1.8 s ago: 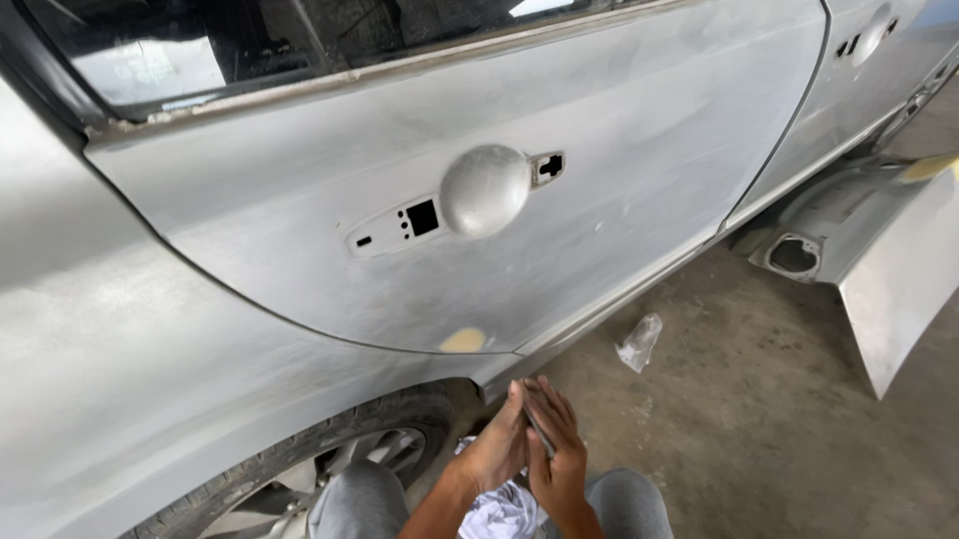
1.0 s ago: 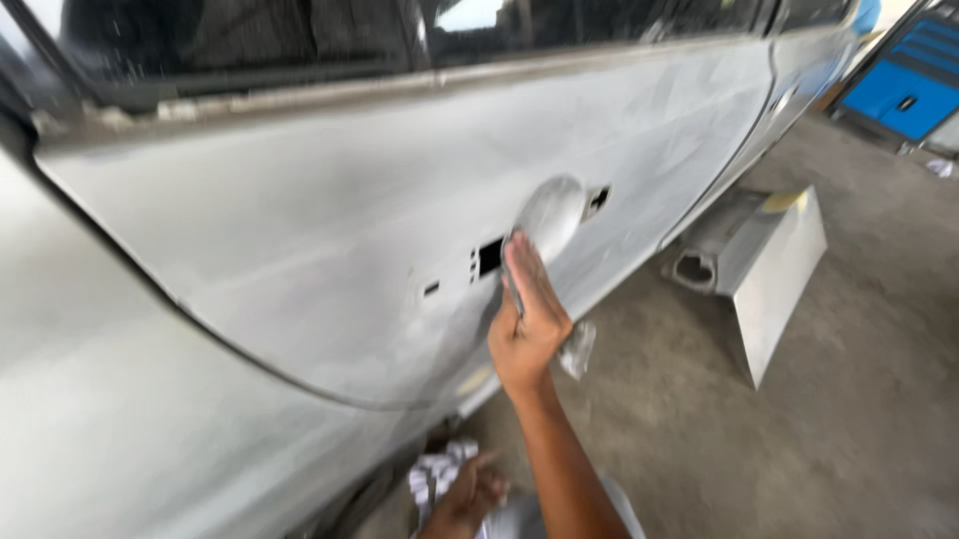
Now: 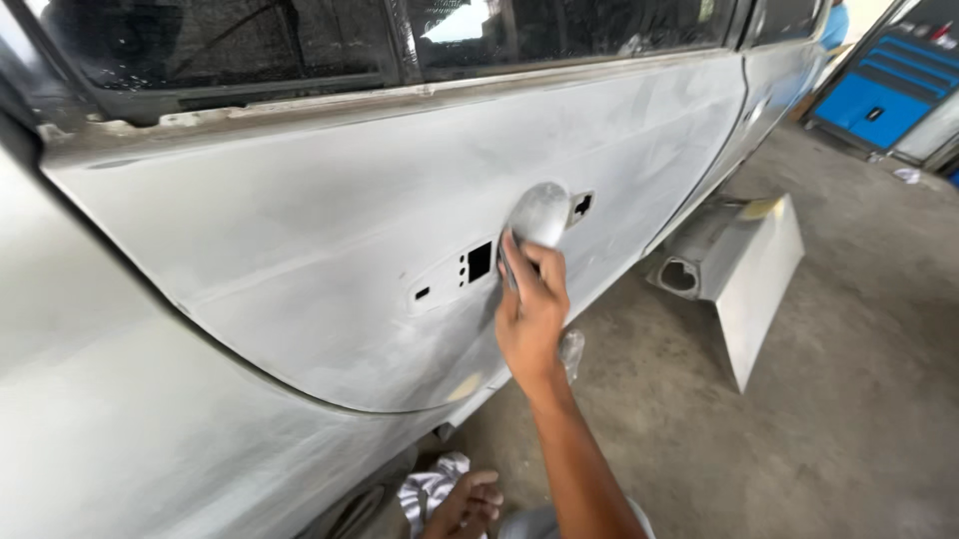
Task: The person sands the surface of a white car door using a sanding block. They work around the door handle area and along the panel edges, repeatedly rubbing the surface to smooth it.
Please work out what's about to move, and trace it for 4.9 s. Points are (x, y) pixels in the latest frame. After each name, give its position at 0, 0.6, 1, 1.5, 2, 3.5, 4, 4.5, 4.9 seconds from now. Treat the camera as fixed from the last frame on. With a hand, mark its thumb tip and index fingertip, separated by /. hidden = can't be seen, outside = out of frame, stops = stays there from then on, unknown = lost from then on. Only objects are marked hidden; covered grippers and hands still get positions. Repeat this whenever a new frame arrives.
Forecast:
gray folded sandpaper pad: (511, 269) (495, 299) (504, 284) (509, 283) (507, 284) (554, 295) (536, 357) (513, 413) (510, 288)
left hand: (502, 499)/(508, 465) (502, 492)/(510, 468) (477, 509)/(488, 469) (474, 522)/(489, 480) (485, 517)/(498, 473) (471, 522)/(488, 485) (453, 472)/(454, 454) (454, 443)/(455, 417) (448, 459)/(461, 445)
right hand: (513, 283)/(502, 244) (493, 286)/(494, 250) (495, 278)/(505, 249) (503, 276)/(511, 239) (510, 302)/(508, 236) (556, 291)/(559, 276) (534, 368)/(542, 339) (511, 412)/(507, 396) (506, 259)/(506, 244)

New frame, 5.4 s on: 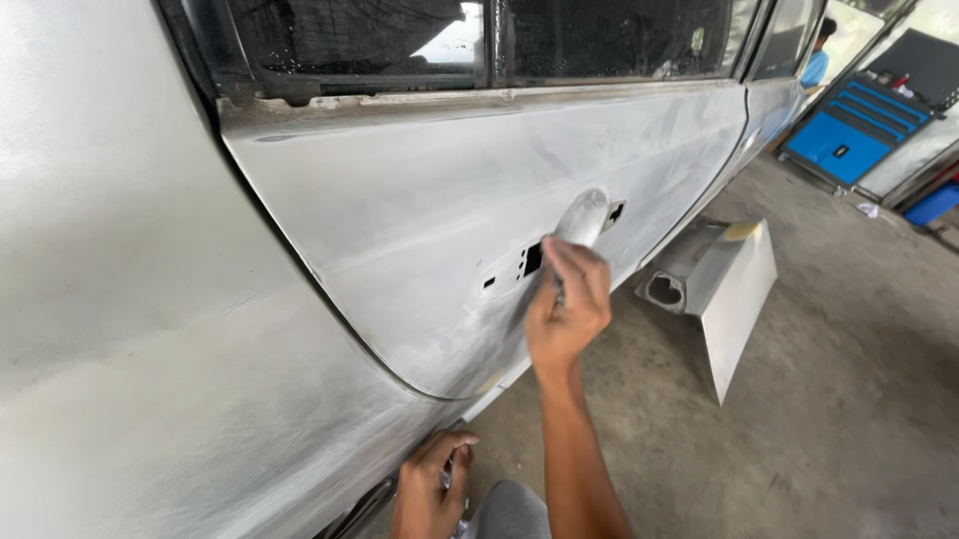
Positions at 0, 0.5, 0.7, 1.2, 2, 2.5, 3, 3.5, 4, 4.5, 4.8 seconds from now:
gray folded sandpaper pad: (556, 281) (560, 280) (556, 280) (566, 273) (556, 280) (547, 277) (489, 491) (525, 484) (515, 500) (503, 512) (504, 516)
left hand: (464, 449)/(473, 440) (473, 452)/(484, 445) (471, 451)/(481, 443) (473, 450)/(480, 441) (480, 456)/(484, 449) (488, 463)/(493, 456) (482, 467)/(484, 450) (520, 479)/(526, 470) (516, 497)/(496, 475) (493, 498)/(488, 503) (476, 492)/(475, 512)
right hand: (549, 260)/(548, 238) (547, 262)/(545, 240) (545, 273)/(539, 244) (541, 262)/(539, 241) (541, 261)/(537, 245) (544, 264)/(537, 248) (476, 481)/(474, 461) (526, 490)/(509, 475) (526, 496)/(525, 462) (509, 531)/(512, 489) (506, 521)/(502, 512)

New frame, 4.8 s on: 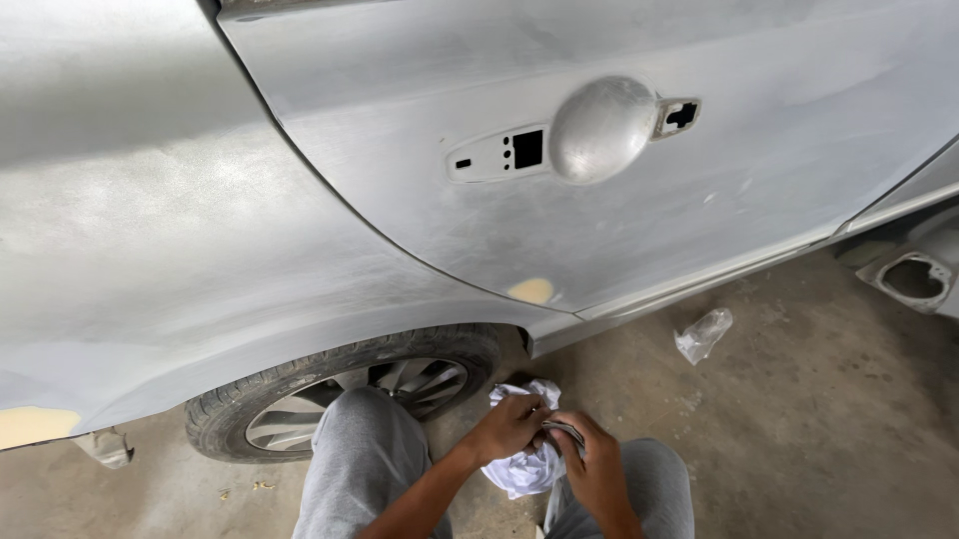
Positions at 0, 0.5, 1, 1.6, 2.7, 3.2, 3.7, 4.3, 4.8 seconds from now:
gray folded sandpaper pad: (560, 428) (622, 236) (566, 191) (564, 171) (622, 158) (662, 171) (596, 171) (609, 159) (617, 173)
left hand: (542, 401)/(539, 418) (526, 357)/(529, 363) (527, 363)/(535, 365) (532, 359)/(528, 349) (541, 344)/(527, 347) (540, 351)/(531, 348) (536, 346)/(532, 344) stops
right hand: (556, 429)/(558, 422) (591, 240)/(609, 233) (543, 197)/(571, 176) (543, 186)/(584, 171) (584, 176)/(630, 175) (648, 167)/(663, 160) (586, 176)/(598, 162) (637, 153)/(577, 158) (628, 171)/(628, 171)

